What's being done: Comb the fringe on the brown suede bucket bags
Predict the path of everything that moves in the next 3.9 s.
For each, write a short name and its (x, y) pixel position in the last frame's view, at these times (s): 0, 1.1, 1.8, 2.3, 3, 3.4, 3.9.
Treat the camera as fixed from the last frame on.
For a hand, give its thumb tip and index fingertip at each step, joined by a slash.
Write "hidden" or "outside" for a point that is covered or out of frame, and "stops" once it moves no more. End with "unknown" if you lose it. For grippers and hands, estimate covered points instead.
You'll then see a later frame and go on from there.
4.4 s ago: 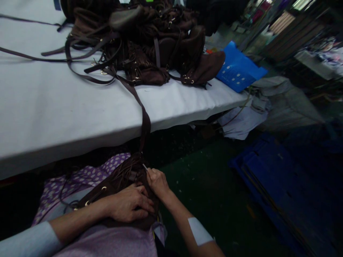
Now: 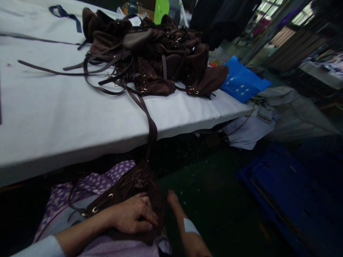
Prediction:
white comb: hidden hidden (164, 174) (142, 176) (175, 168) (168, 155) (51, 104)
brown suede fringed bucket bag: (131, 194) (131, 193) (140, 196) (138, 202) (140, 206) (119, 225) outside
left hand: (150, 228)/(161, 231) (150, 226)/(162, 229) (126, 190)/(124, 177) (130, 200)/(133, 191) (130, 211)/(136, 206) (109, 196)/(113, 190) unknown

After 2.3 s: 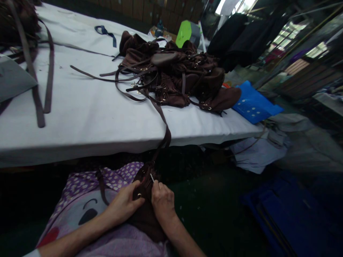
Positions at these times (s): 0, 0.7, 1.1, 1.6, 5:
white comb: (152, 178) (184, 176) (189, 160) (133, 110) (90, 162)
brown suede fringed bucket bag: (149, 201) (153, 205) (144, 212) (58, 160) hidden
left hand: (143, 198)/(145, 190) (143, 207)/(148, 204) (139, 185)/(141, 182) (25, 85)/outside unknown
right hand: (158, 188)/(154, 185) (183, 185)/(181, 189) (186, 168)/(184, 164) (109, 123)/(115, 120) (109, 177)/(93, 161)

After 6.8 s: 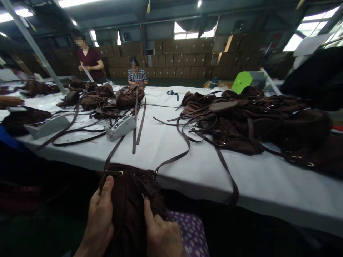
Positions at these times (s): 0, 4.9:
white comb: (144, 197) (184, 149)
brown suede fringed bucket bag: (130, 211) (100, 99)
left hand: (115, 180)/(120, 175) (129, 134)/(130, 136)
right hand: (153, 224)/(146, 197) (175, 147)/(175, 147)

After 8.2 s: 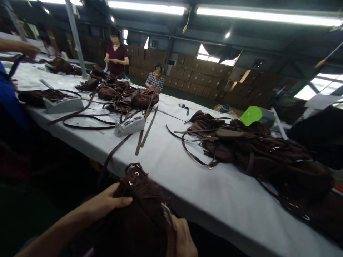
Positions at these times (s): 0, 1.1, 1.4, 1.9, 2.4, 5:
white comb: hidden (142, 190) (169, 192) (144, 205) (182, 204) (161, 228)
brown suede fringed bucket bag: (138, 218) (137, 211) (141, 217) (135, 220) (130, 221) hidden
left hand: (132, 195)/(135, 186) (143, 209)/(151, 197) (135, 211)/(144, 197) (130, 197)/(131, 198) (122, 198)/(121, 195) unknown

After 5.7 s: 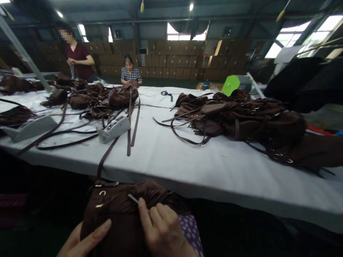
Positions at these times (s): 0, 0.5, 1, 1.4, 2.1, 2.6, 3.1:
white comb: (135, 200) (120, 200) (169, 208) (164, 221) (169, 213) (140, 210) (177, 208)
brown suede fringed bucket bag: hidden (130, 214) (132, 215) (133, 220) (133, 216) (132, 225) (124, 205)
right hand: (151, 211)/(144, 197) (142, 208)/(135, 194) (169, 206)/(167, 213) (160, 207)/(158, 209) (169, 214)/(170, 214) (141, 210)/(129, 210) (184, 210)/(175, 207)

